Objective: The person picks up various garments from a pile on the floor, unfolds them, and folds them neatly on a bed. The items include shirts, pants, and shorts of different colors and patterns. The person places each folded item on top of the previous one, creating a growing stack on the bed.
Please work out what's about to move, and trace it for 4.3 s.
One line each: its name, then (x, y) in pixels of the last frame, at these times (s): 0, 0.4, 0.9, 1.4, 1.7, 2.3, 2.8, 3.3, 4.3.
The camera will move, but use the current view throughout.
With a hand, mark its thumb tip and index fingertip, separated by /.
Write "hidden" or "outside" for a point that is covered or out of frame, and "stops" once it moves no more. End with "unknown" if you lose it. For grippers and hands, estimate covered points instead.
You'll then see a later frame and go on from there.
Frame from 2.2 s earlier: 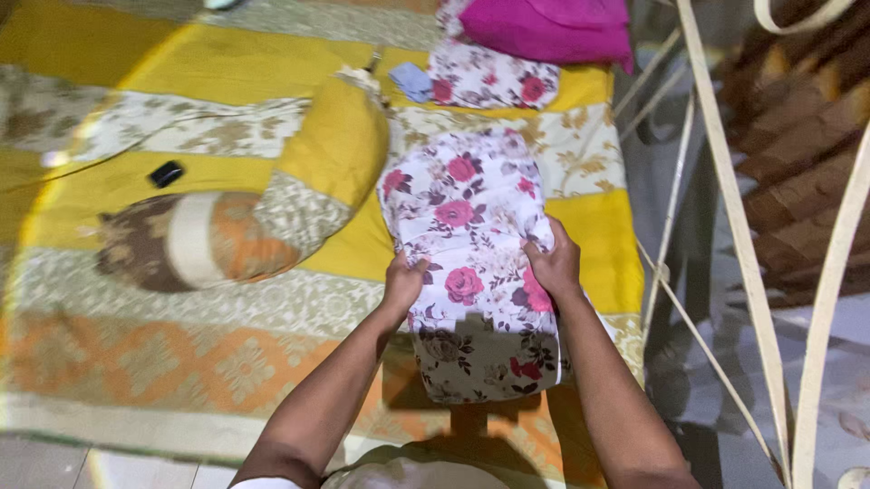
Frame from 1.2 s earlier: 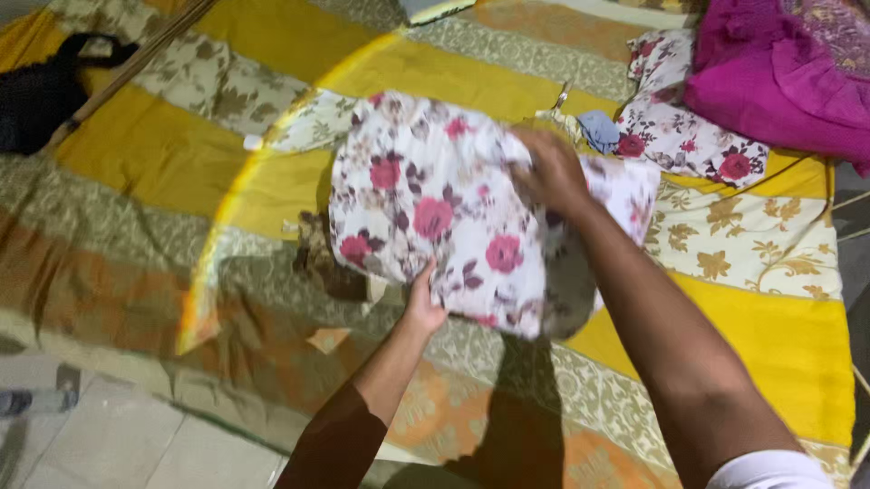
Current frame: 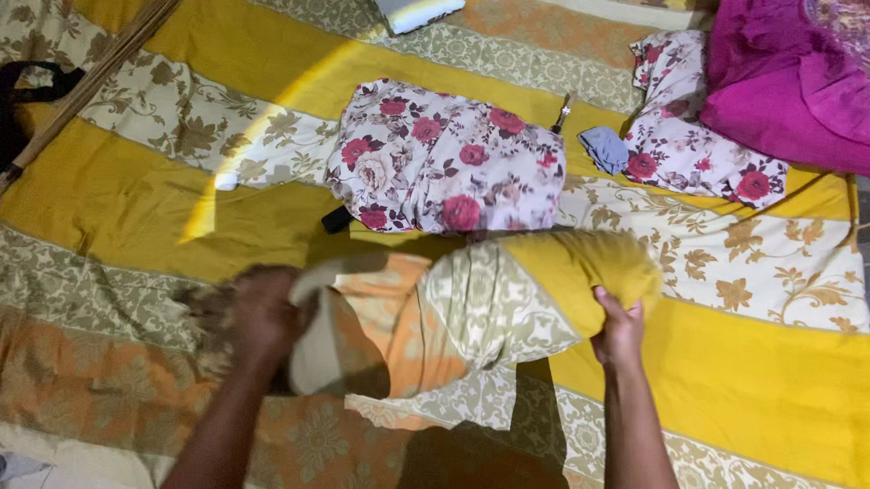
yellow and orange striped bolster: (435, 312) (408, 145) (411, 119) stops
left hand: (318, 293)/(308, 282) (279, 130)/(274, 110) (424, 232)/(408, 195) (620, 450)/(618, 387) outside outside outside unknown
right hand: (597, 288)/(609, 269) (575, 109)/(579, 103) (484, 224)/(498, 187) outside outside outside outside outside outside

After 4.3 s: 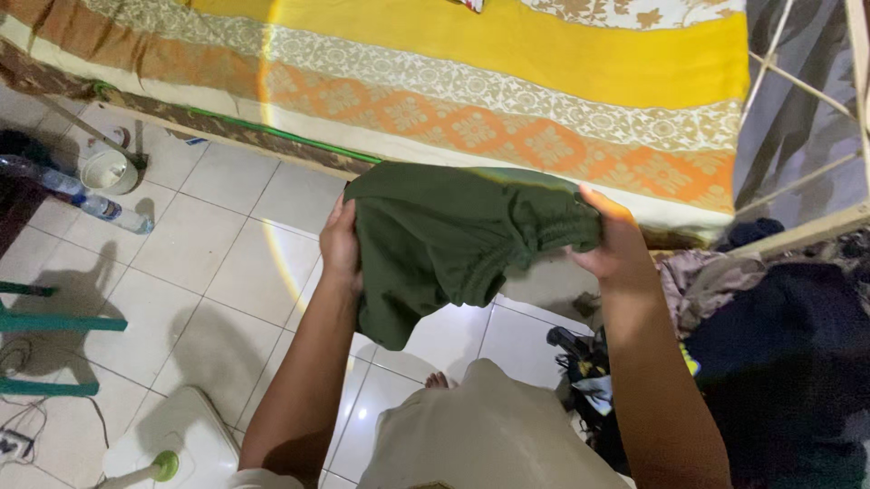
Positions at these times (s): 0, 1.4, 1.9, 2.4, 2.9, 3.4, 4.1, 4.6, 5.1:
olive green garment: (455, 238) (452, 41) stops
navy shirt with yellow lettering: (768, 367) (768, 367) (768, 367) (768, 367) (802, 316) (841, 345) outside outside (756, 395)
left hand: (354, 198)/(368, 179) (429, 49)/(425, 55) (532, 126)/(539, 126) (678, 248)/(701, 236) (799, 280)/(819, 253) (865, 309)/outside outside outside (791, 306)/(771, 308)
right hand: (587, 184)/(562, 182) (487, 53)/(486, 46) (558, 161)/(565, 158) (699, 326)/(723, 333) (742, 390)/(778, 397) (803, 385)/(828, 380) outside outside (766, 440)/(772, 388)

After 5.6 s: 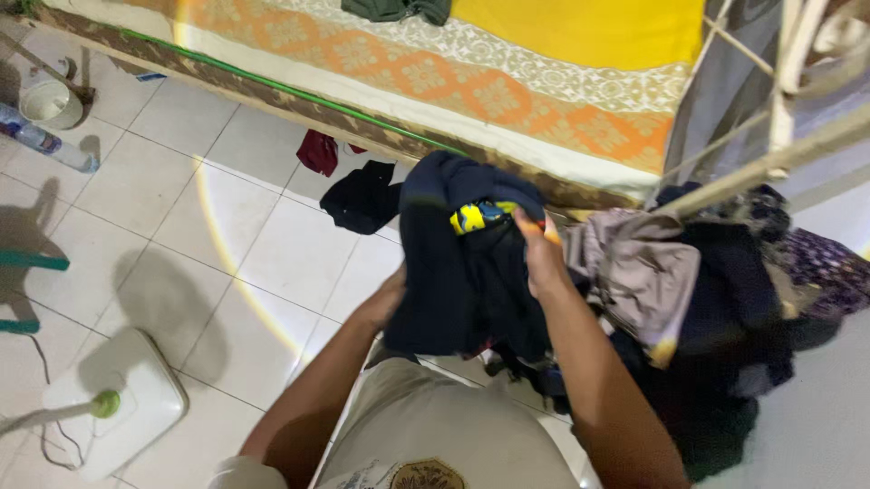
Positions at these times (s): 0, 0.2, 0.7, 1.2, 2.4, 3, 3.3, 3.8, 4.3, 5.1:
navy shirt with yellow lettering: (462, 258) (437, 213) (379, 81) (370, 10) outside stops
taupe shirt with patterned trim: (636, 272) (636, 272) (636, 272) (636, 272) (636, 272) (636, 272) (636, 272) (636, 272) (661, 252) (795, 207)
left hand: (426, 269)/(437, 245) (407, 235)/(413, 219) (331, 61)/(342, 50) (337, 0)/outside (365, 18)/(368, 16) (421, 27)/(430, 28) (497, 82)/(509, 80) (606, 200)/(617, 192) (659, 221)/(672, 198) (765, 197)/(764, 155)
right hand: (518, 214)/(515, 202) (470, 154)/(466, 145) (459, 36)/(463, 37) outside (389, 22)/(398, 33) (457, 44)/(476, 48) (520, 149)/(549, 158) (639, 277)/(670, 282) (666, 327)/(675, 324) (841, 219)/(846, 197)

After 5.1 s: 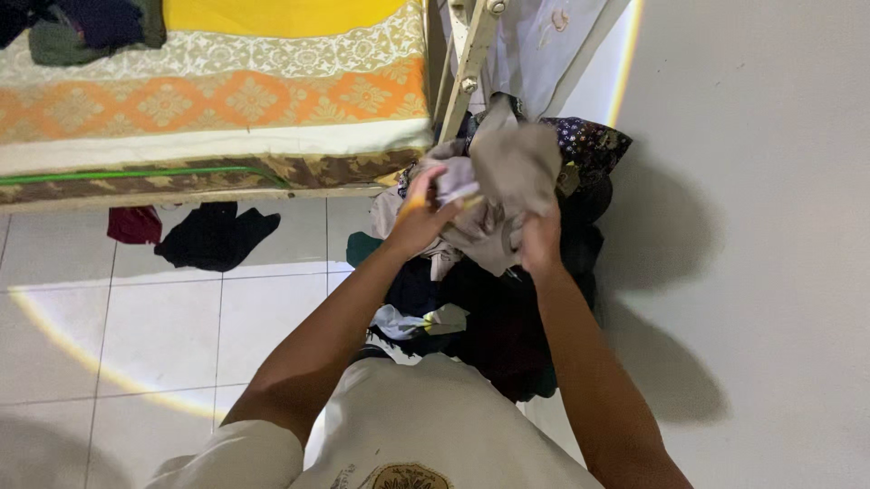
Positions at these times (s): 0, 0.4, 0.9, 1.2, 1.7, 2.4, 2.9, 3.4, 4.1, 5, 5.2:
taupe shirt with patterned trim: (500, 190) (559, 90) (589, 90) (524, 192) (488, 234) (432, 266) (241, 346) (22, 261) outside outside outside
left hand: (458, 204)/(442, 168) (473, 215)/(439, 164) (450, 182)/(444, 154) (376, 177)/(392, 145) (354, 182)/(335, 171) (394, 269)/(394, 243) (218, 344)/(215, 319) outside outside outside (42, 1)/outside
right hand: (525, 196)/(524, 173) (589, 107)/(610, 60) (749, 32)/outside (655, 188)/(649, 170) (634, 226)/(672, 234) (421, 295)/(424, 241) (208, 314)/(194, 271) (117, 189)/(115, 185) (36, 54)/(44, 55) outside (115, 10)/(124, 3)

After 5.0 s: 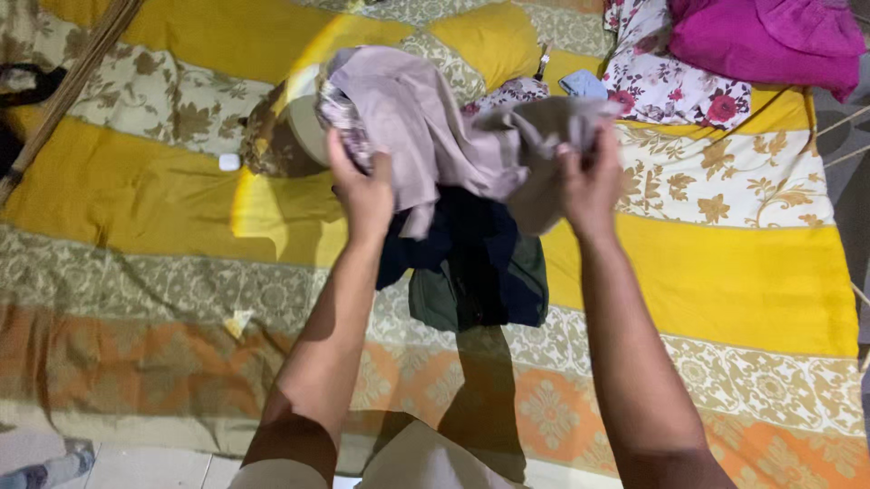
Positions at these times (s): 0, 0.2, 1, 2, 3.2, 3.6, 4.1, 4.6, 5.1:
taupe shirt with patterned trim: (442, 136) (466, 158) (479, 170) stops
left hand: (380, 157)/(338, 132) (443, 231)/(429, 195) (535, 356)/(540, 337) outside outside outside outside outside outside
right hand: (566, 155)/(583, 132) (503, 244)/(510, 233) (590, 390)/(603, 373) outside outside unknown

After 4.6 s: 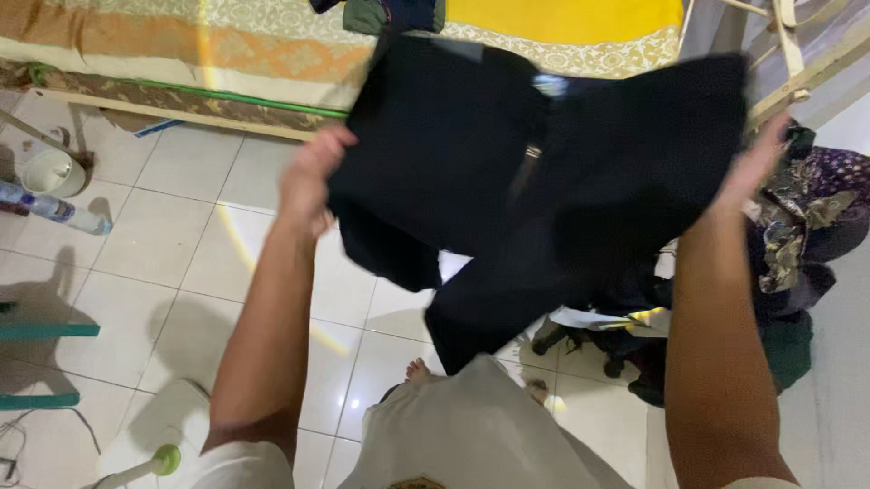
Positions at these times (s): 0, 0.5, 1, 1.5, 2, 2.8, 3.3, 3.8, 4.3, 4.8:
black trousers: (530, 190) (395, 208) (383, 55) (399, 4) (394, 4) (382, 22) (383, 41) (388, 25) stops
left hand: (335, 145)/(347, 142) (312, 160)/(309, 144) outside outside outside outside outside (397, 22)/(395, 10) (486, 84)/(495, 74) (594, 183)/(605, 169)
right hand: (684, 141)/(669, 130) (481, 190)/(462, 193) outside outside outside outside (404, 7)/(410, 16) (470, 57)/(478, 57) (534, 136)/(555, 137) (647, 264)/(672, 271)

